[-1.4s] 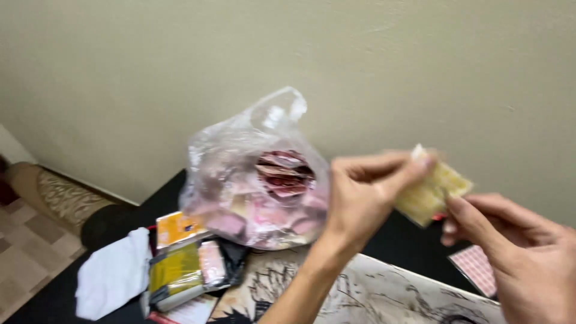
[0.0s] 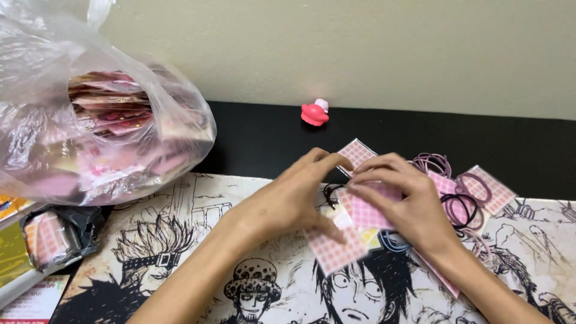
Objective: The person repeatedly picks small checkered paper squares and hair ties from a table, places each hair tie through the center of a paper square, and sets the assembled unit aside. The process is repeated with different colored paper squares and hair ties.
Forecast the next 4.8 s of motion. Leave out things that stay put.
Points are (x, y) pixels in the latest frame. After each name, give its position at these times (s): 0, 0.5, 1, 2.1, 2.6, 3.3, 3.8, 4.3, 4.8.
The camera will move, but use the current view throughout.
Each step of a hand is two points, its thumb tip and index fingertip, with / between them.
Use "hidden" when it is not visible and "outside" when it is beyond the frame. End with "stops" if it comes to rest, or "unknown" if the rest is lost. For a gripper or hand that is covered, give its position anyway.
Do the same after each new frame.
pink checkered packet: (369, 207) (369, 178) (342, 170) (334, 155) (302, 158) (299, 157) (302, 160) (321, 171) (324, 171)
dark hair tie: (333, 194) (333, 194) (333, 194) (333, 194) (332, 190) (328, 175) (322, 181) (346, 168) (352, 170)
orange checkered packet: (336, 243) (320, 265) stops
left hand: (340, 246)/(352, 173) (357, 174)/(358, 166) (345, 166)/(345, 150) (330, 157)/(326, 130) (320, 149)/(316, 132) (319, 151)/(309, 136) (331, 155)/(316, 136) (358, 173)/(343, 148) (357, 176)/(349, 152)
right hand: (353, 194)/(349, 183) (366, 158)/(374, 135) (356, 177)/(358, 154) (370, 143)/(361, 130) (339, 189)/(323, 187) (336, 182)/(326, 169) (333, 174)/(331, 164) (347, 160)/(344, 147) (347, 163)/(339, 151)

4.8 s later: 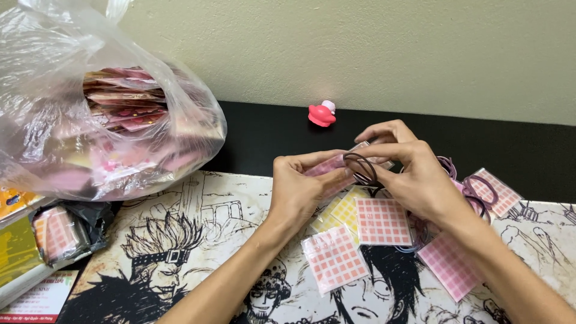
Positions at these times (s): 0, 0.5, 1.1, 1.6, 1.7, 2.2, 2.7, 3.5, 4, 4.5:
pink checkered packet: (331, 170) (334, 164) (343, 154) (341, 147) (343, 144) (348, 152) (351, 152) (347, 157) stops
left hand: (364, 175)/(356, 152) (360, 177)/(356, 146) (342, 156)/(338, 144) (334, 151)/(328, 130) (339, 152)/(332, 130) (347, 157)/(344, 143) (350, 166)/(344, 141) (348, 157)/(348, 146) (345, 155)/(350, 151) (344, 154)/(349, 146)
right hand: (354, 163)/(346, 151) (350, 166)/(338, 162) (358, 159)/(359, 142) outside outside (366, 161)/(367, 140) (366, 158)/(371, 140) outside outside outside

